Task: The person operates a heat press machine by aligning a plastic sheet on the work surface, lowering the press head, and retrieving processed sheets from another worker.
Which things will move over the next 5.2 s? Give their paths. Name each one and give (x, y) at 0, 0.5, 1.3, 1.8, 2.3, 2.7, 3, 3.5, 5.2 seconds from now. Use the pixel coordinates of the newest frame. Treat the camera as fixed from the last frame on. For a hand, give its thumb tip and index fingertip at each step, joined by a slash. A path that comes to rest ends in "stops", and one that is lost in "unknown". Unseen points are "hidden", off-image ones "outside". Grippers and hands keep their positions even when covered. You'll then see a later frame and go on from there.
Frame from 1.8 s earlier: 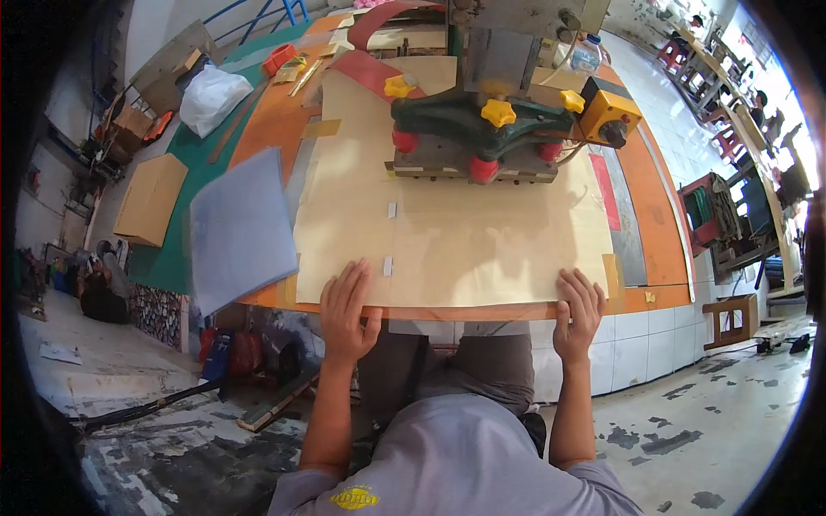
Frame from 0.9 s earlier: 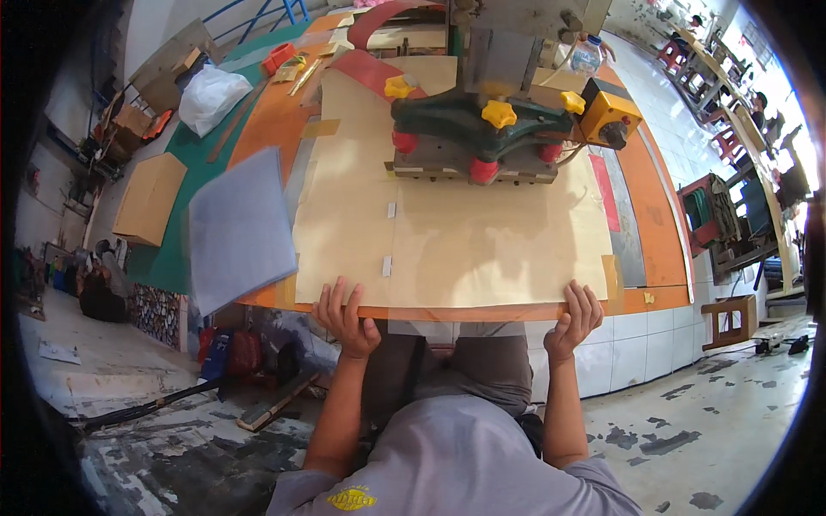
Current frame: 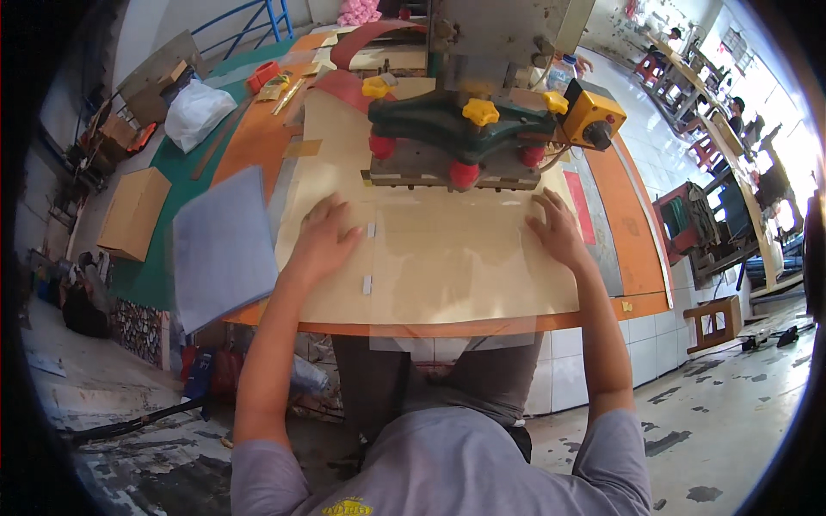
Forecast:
left hand: (354, 226)/(345, 204) (375, 210)/(376, 189) (375, 212)/(381, 191) (370, 210)/(377, 187) (373, 210)/(374, 188) (373, 211)/(377, 188) (373, 211)/(378, 187) (373, 208)/(373, 187) (383, 214)/(385, 189)
right hand: (529, 216)/(536, 194) (527, 215)/(524, 194) (528, 218)/(527, 195) (526, 219)/(525, 196) (526, 217)/(525, 196) (527, 218)/(525, 195) (529, 219)/(525, 197) (527, 216)/(525, 197) (528, 218)/(524, 211)

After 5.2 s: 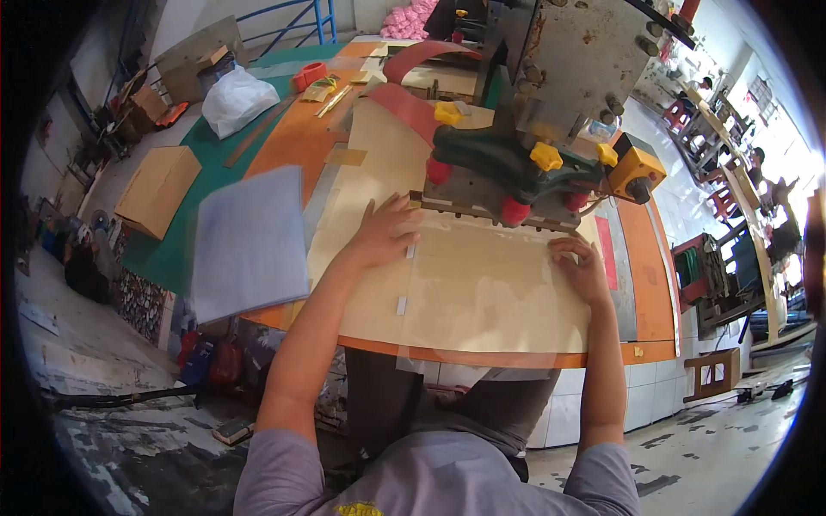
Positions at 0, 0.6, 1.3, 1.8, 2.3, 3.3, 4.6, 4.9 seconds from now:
left hand: (416, 235)/(420, 210) (421, 237)/(419, 206) (418, 245)/(416, 217) (463, 278)/(461, 234) (463, 274)/(458, 238) (465, 264)/(458, 232) (459, 292)/(454, 259) unknown
right hand: (555, 256)/(552, 249) (552, 257)/(548, 237) (559, 264)/(555, 255) (498, 278)/(506, 237) (498, 278)/(508, 243) (500, 266)/(518, 233) (502, 261)/(519, 231) unknown

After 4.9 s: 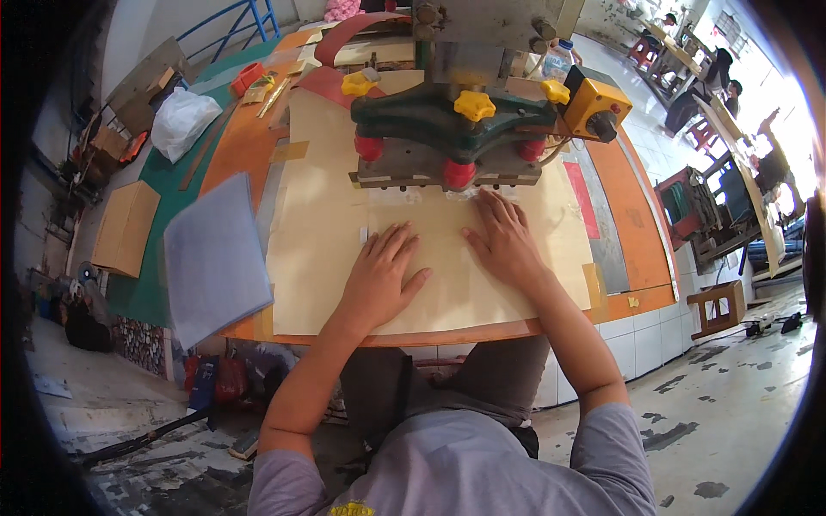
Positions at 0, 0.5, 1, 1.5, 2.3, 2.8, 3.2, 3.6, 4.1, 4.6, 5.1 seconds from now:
clear plastic sheet: (446, 263) (446, 264) (449, 259) (449, 259) (449, 259) (449, 259) (447, 259) (448, 261) (453, 262) (615, 345) (554, 377)

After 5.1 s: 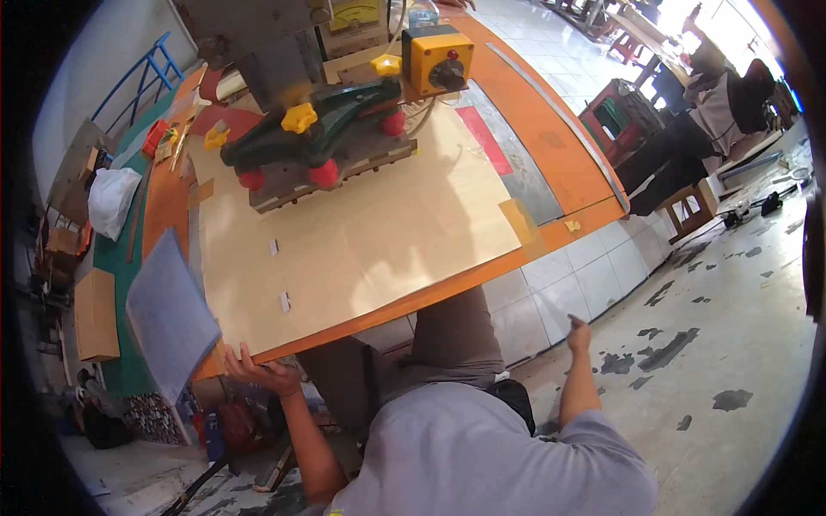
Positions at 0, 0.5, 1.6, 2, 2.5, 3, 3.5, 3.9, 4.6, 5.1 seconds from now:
clear plastic sheet: (170, 313) (170, 313) (177, 307) (170, 315) (347, 326) (365, 249) (361, 257) (366, 255) stops
left hand: (269, 359)/(240, 341) (210, 345)/(199, 333) (169, 330)/(181, 342) (133, 322)/(144, 320) (402, 382)/(392, 363) (390, 317)/(368, 277) (378, 315)/(356, 275) (324, 318)/(312, 287) (325, 316)/(313, 287) unknown
right hand: (573, 322)/(568, 312) (514, 342)/(514, 340) (467, 280)/(466, 263) (437, 301)/(438, 283) (427, 320)/(413, 315) (493, 263)/(496, 242) (500, 259)/(503, 239) (462, 257)/(456, 230) (460, 256)/(453, 228) (455, 261)/(450, 229)

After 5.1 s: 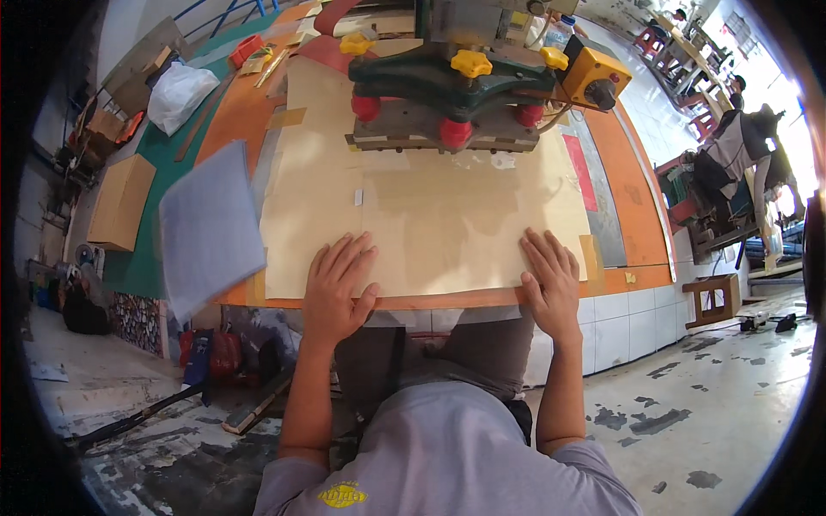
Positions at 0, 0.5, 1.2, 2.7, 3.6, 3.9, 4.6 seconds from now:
right hand: (523, 269)/(526, 237) (521, 268)/(526, 236) (521, 268)/(526, 237) (546, 300)/(565, 277) stops

